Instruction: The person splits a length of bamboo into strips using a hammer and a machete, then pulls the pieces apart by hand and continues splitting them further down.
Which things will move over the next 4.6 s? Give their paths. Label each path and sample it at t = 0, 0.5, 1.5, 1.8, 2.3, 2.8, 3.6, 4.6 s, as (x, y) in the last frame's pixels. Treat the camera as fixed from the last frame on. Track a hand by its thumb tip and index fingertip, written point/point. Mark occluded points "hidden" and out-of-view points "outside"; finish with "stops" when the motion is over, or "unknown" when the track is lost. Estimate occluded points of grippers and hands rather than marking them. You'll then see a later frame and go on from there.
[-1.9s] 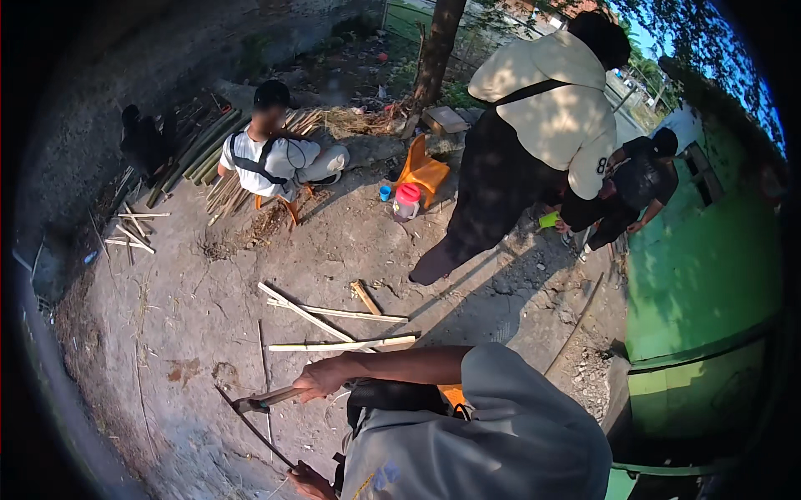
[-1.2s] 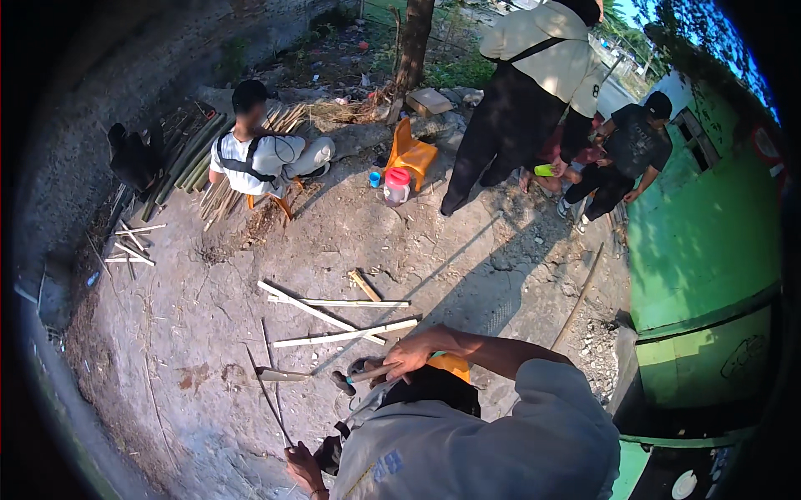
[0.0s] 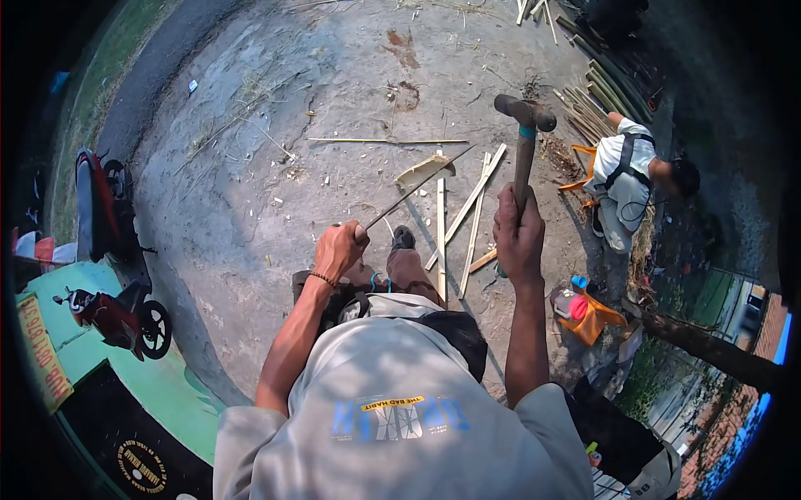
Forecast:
ball-peen hammer with teal grip: (524, 156) (518, 162) (523, 193) (475, 149) (453, 166) (455, 144) (435, 177) (451, 206)
machete: (403, 197) (389, 199) (376, 204) (383, 208) (368, 206) stops
wide partly split bamboo length: (422, 172) (414, 167) (394, 170) (399, 177) (392, 171) (392, 169) (388, 172) (386, 169)
left hand: (361, 235)/(355, 232) (352, 248)/(345, 242) (346, 250)/(340, 246) (347, 254)/(343, 251) (338, 251)/(333, 248) stops
right hand: (503, 193)/(500, 200) (491, 200)/(488, 205) (459, 202)/(463, 207) (466, 183)/(467, 194) (455, 189)/(462, 194) (452, 179)/(457, 183) (442, 194)/(449, 196) (420, 215)/(427, 213)

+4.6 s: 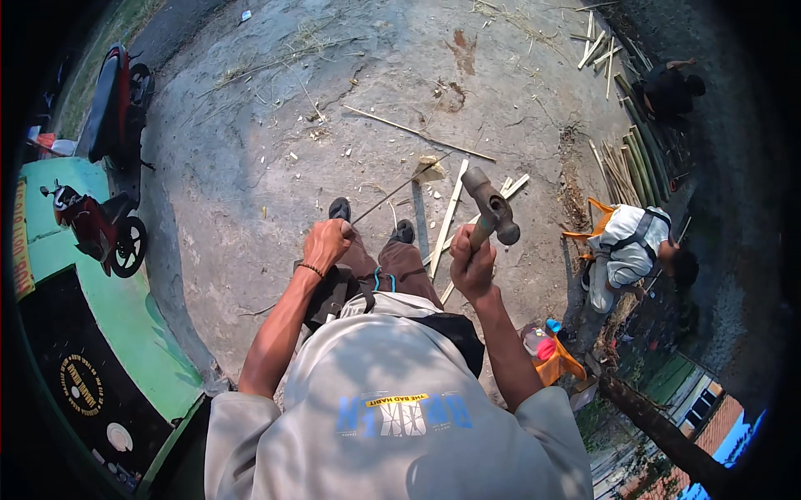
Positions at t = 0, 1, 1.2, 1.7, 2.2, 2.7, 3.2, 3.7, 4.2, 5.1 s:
ball-peen hammer with teal grip: (483, 229) (435, 202) (466, 187) (427, 203) (447, 219) (574, 218) (487, 187) (432, 238) (447, 197) (486, 181)
machete: (388, 196) (394, 221) (397, 220) (376, 205) (384, 209) (376, 208) (377, 207) (376, 207) (375, 206) (382, 186)
wide partly split bamboo length: (428, 170) (445, 200) (442, 192) (419, 166) (422, 177) (415, 180) (417, 183) (415, 182) (416, 182) (424, 169)
left hand: (345, 236)/(340, 231) (353, 238)/(349, 234) (354, 253)/(349, 248) (347, 239)/(340, 233) (350, 251)/(342, 245) (335, 246)/(329, 240) (335, 244)/(331, 236) (333, 233)/(329, 228) (333, 230)/(325, 229) (334, 214)/(327, 212)
right hand: (451, 228)/(458, 228) (436, 218)/(445, 221) (452, 217)/(460, 223) (431, 221)/(438, 227) (450, 240)/(458, 244) (526, 231)/(515, 205) (483, 215)/(489, 220) (448, 248)/(453, 254) (452, 212)/(456, 220) (463, 191)/(465, 198)

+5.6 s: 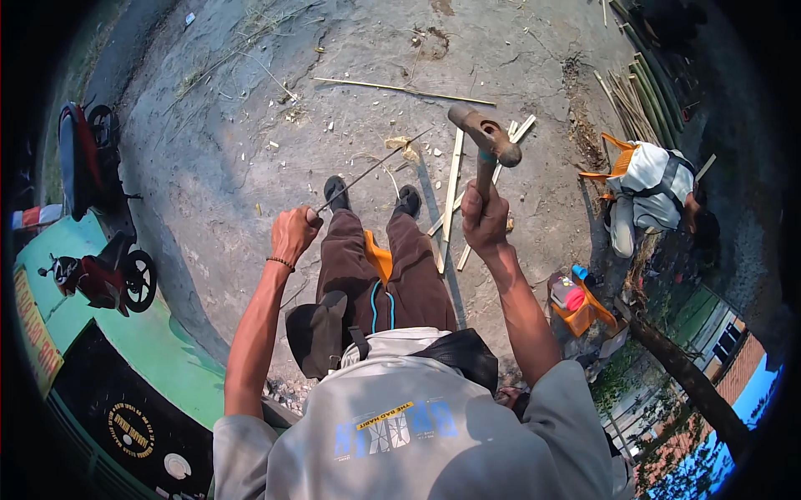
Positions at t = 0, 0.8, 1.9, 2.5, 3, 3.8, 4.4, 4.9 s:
ball-peen hammer with teal grip: (486, 169) (450, 117) (451, 124) (450, 143) (454, 101) (446, 137) (467, 115) (456, 137)
machete: (363, 175) (366, 161) (358, 144) (352, 139) (349, 153) (370, 142) (373, 149) (382, 150)
wide partly split bamboo length: (402, 147) (407, 134) (398, 112) (381, 107) (376, 120) (403, 105) (408, 111) (428, 114)
left hand: (313, 217)/(306, 217) (317, 201)/(309, 204) (315, 180)/(306, 183) (308, 184)/(301, 187) (314, 184)/(304, 187) (335, 181)/(326, 184) stops
right hand: (459, 183)/(464, 181) (453, 149)/(460, 160) (456, 147)/(458, 154) (453, 161)/(455, 177) (459, 128)/(460, 142) (457, 157)/(460, 168) (476, 141)/(471, 150) (455, 141)/(460, 151)

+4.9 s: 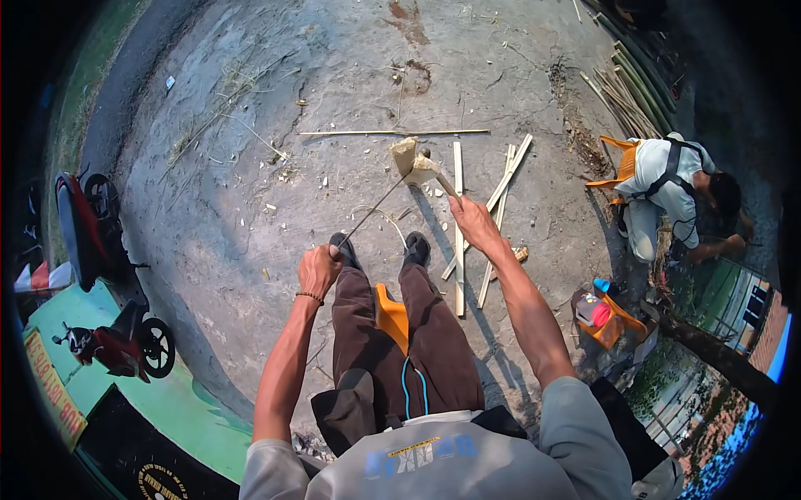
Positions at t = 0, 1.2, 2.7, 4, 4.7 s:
ball-peen hammer with teal grip: (446, 186) (441, 201) (411, 212) (373, 186) (405, 200)
machete: (372, 210) (362, 212) (339, 181) hidden (305, 184)
wide partly split bamboo length: (413, 162) (424, 174) (381, 110) (342, 157) (337, 156)
left hand: (332, 253)/(324, 256) (325, 246)/(317, 247) (316, 223)/(308, 226) (267, 182)/(252, 182) (286, 208)/(276, 208)
right hand: (445, 192)/(453, 199) (440, 202)/(447, 213) (418, 231)/(427, 248) (385, 197)/(392, 191) (394, 212)/(386, 185)

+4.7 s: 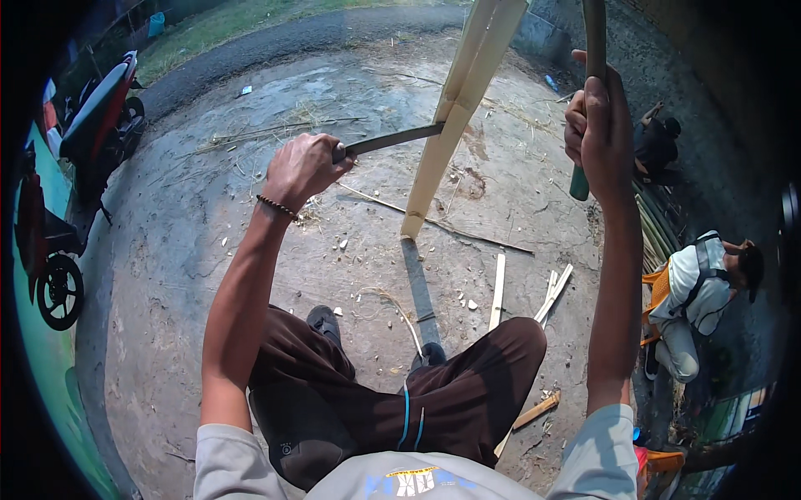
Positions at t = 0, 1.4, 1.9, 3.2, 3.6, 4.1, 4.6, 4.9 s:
ball-peen hammer with teal grip: (596, 56) (485, 101) (540, 84) (460, 195) (462, 133) (516, 68) (505, 64) (452, 207)
machete: (388, 140) (383, 147) (373, 147) (378, 158) (373, 151) (365, 151) (367, 156) (379, 165)
wide partly split bamboo length: (452, 115) (436, 134) (426, 132) (424, 141) (419, 150) (412, 151) (413, 145) (428, 126)
left hand: (344, 158)/(327, 155) (346, 168)/(327, 171) (339, 169)/(322, 171) (350, 180)/(332, 177) (340, 175)/(321, 176) (333, 173)/(311, 175) (339, 178)/(321, 177) (343, 185)/(329, 184)
right hand: (572, 87)/(559, 70) (486, 124)/(487, 141) (533, 106)/(532, 130) (470, 202)/(480, 215) (471, 145)/(478, 162) (480, 94)/(479, 115) (494, 90)/(493, 116) (455, 205)/(458, 215)

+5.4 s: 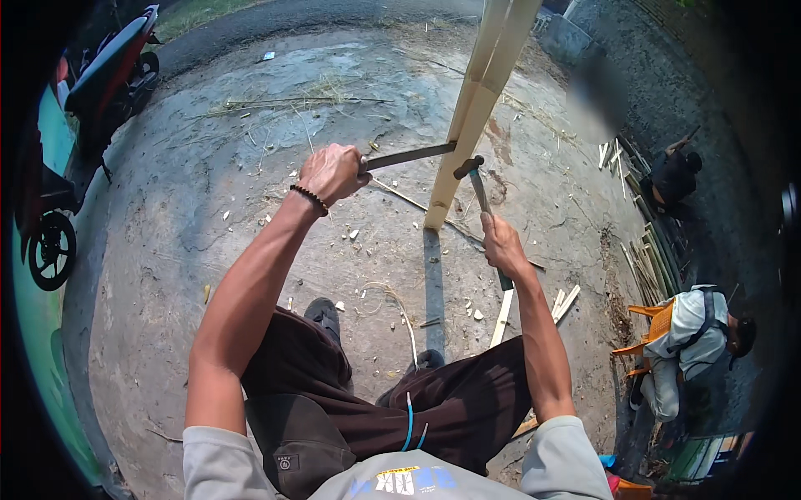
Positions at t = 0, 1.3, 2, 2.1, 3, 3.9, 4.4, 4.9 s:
ball-peen hammer with teal grip: (482, 203) (487, 204) (468, 238) (484, 225) (462, 228) (519, 223) (542, 233) (573, 236)
machete: (405, 156) (376, 162) (365, 185) (373, 181) (409, 157) (416, 173) (392, 175) (399, 183)
wide partly split bamboo length: (476, 112) (392, 117) (377, 169) (383, 157) (430, 110) (471, 128) (412, 120) (403, 138)
left hand: (369, 165)/(351, 162) (323, 169)/(310, 165) (318, 175)/(301, 167) (320, 180)/(300, 172) (356, 136)/(338, 113) (359, 172)/(337, 164) (332, 178)/(316, 171) (347, 179)/(327, 172)
right hand: (489, 205)/(490, 218) (516, 200)/(502, 216) (472, 236)/(465, 256) (486, 232)/(476, 249) (463, 230)/(459, 250) (526, 225)/(515, 240) (543, 237)/(529, 249) (567, 236)/(553, 247)

